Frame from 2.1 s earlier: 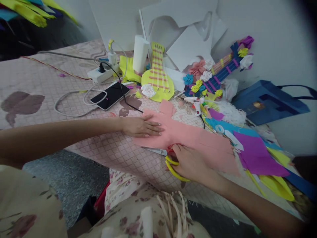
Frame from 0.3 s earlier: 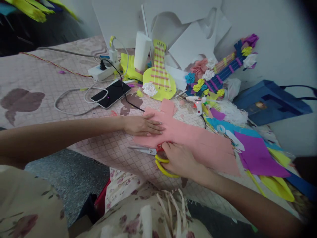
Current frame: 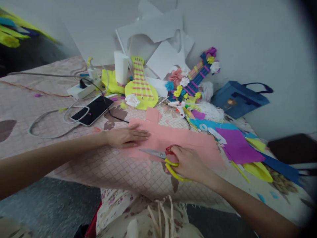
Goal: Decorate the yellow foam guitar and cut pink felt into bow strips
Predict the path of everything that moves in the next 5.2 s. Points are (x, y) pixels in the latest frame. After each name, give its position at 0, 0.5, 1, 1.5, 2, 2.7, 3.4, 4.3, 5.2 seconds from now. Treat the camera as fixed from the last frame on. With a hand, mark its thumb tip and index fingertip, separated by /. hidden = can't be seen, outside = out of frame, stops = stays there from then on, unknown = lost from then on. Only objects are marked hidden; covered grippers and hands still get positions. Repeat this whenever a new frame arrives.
scissors with red and yellow handles: (166, 157) (186, 123) (175, 119) (178, 119) stops
long pink felt strip: (161, 150) (161, 150) (161, 150) (161, 150) (162, 156) (173, 155) (164, 147) (156, 145) (165, 138)
large pink felt sheet: (176, 136) (176, 136) (176, 136) (176, 137) (180, 138) (187, 136) (223, 125) (230, 126) (230, 126)
left hand: (138, 146)/(151, 141) (148, 136)/(152, 135) (157, 133)/(158, 130) (159, 127)/(158, 126) (158, 126)/(156, 126) (170, 147)/(170, 147) (170, 139)/(163, 138) (150, 129)/(144, 130) (135, 121)/(131, 123)
right hand: (167, 164)/(169, 154) (186, 128)/(189, 126) (179, 123)/(178, 120) (191, 133)/(192, 132) (195, 134)/(197, 137) (206, 134)/(208, 136) (255, 108)/(251, 106) (183, 147)/(181, 142) (209, 141)/(206, 139)

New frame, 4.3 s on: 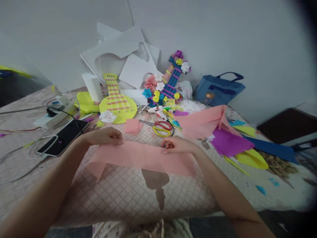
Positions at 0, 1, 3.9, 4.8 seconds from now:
long pink felt strip: (142, 157) (150, 148) (142, 135) (149, 128)
left hand: (123, 144)/(119, 147) (108, 139)/(105, 142) (126, 106)/(130, 101) (148, 100)/(152, 95)
right hand: (164, 155)/(162, 149) (189, 141)/(188, 140) (165, 145)/(170, 146) (159, 138)/(160, 138)

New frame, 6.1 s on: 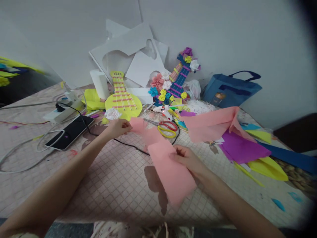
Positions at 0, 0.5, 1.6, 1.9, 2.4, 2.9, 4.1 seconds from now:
long pink felt strip: (161, 152) (200, 145) (179, 164) (185, 164) (186, 164) (177, 132) (167, 172)
left hand: (132, 129)/(130, 130) (133, 131)/(132, 132) (153, 148)/(154, 142) (154, 149)/(156, 146) (152, 146)/(148, 145) (133, 141)/(133, 138) (155, 134)/(155, 134)
right hand: (171, 154)/(172, 154) (217, 135)/(220, 133) (190, 144)/(189, 142) (191, 133)/(198, 125) (194, 137)/(195, 128) (208, 130)/(212, 125) (174, 143)/(168, 135)

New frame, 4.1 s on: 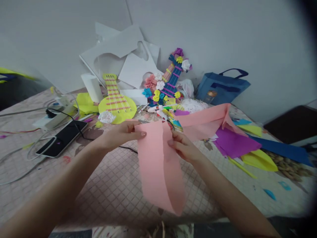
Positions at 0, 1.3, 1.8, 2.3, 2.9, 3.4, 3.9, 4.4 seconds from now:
long pink felt strip: (161, 172) (169, 140) (163, 143) (157, 149) (153, 149) (160, 145) stops
left hand: (147, 135)/(148, 135) (144, 153)/(137, 153) (149, 152)/(140, 151) (145, 153)/(146, 148) (139, 158)/(134, 157) (145, 150)/(145, 145) (143, 150)/(144, 145) (149, 150)/(152, 145)
right hand: (167, 143)/(161, 135) (199, 125)/(202, 125) (155, 154)/(155, 146) (160, 149)/(160, 143) (160, 148)/(159, 142) (172, 136)/(169, 132) stops

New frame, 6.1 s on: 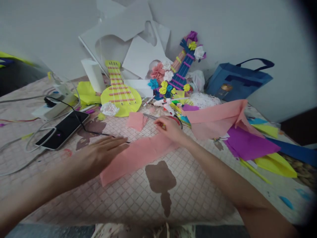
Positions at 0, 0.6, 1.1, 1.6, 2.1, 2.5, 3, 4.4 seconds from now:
long pink felt strip: (140, 155) (136, 150) (131, 151) (123, 150) (132, 156) (132, 156) (135, 154) (136, 154)
small pink felt square: (136, 121) (135, 120) (161, 135) (162, 148) (163, 150) (163, 149) (165, 149) (166, 148)
left hand: (108, 156)/(131, 151) (131, 174)/(143, 168) (106, 168)/(123, 164) (152, 161)/(161, 154) (159, 140)/(158, 137) (160, 144)/(156, 139) (167, 140)/(159, 140) (170, 136)/(160, 139)
right hand: (158, 126)/(155, 126) (141, 123)/(138, 125) (173, 138)/(167, 138) (173, 158)/(171, 160) (176, 154)/(174, 153) (174, 151)/(173, 150) (172, 153)/(176, 154) (174, 153)/(176, 154)

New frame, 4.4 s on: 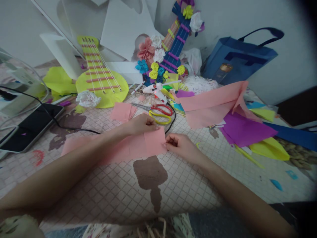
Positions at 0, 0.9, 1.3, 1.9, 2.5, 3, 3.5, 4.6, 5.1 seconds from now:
left hand: (160, 128)/(150, 131) (158, 127)/(149, 130) (156, 128)/(145, 130) (153, 131)/(148, 132) stops
right hand: (165, 145)/(167, 147) (164, 146)/(167, 148) (165, 146)/(168, 148) (164, 145)/(168, 148) (163, 145)/(168, 148) (164, 144)/(167, 147) (168, 138)/(170, 142) (160, 133)/(163, 134) (159, 137)/(163, 137)

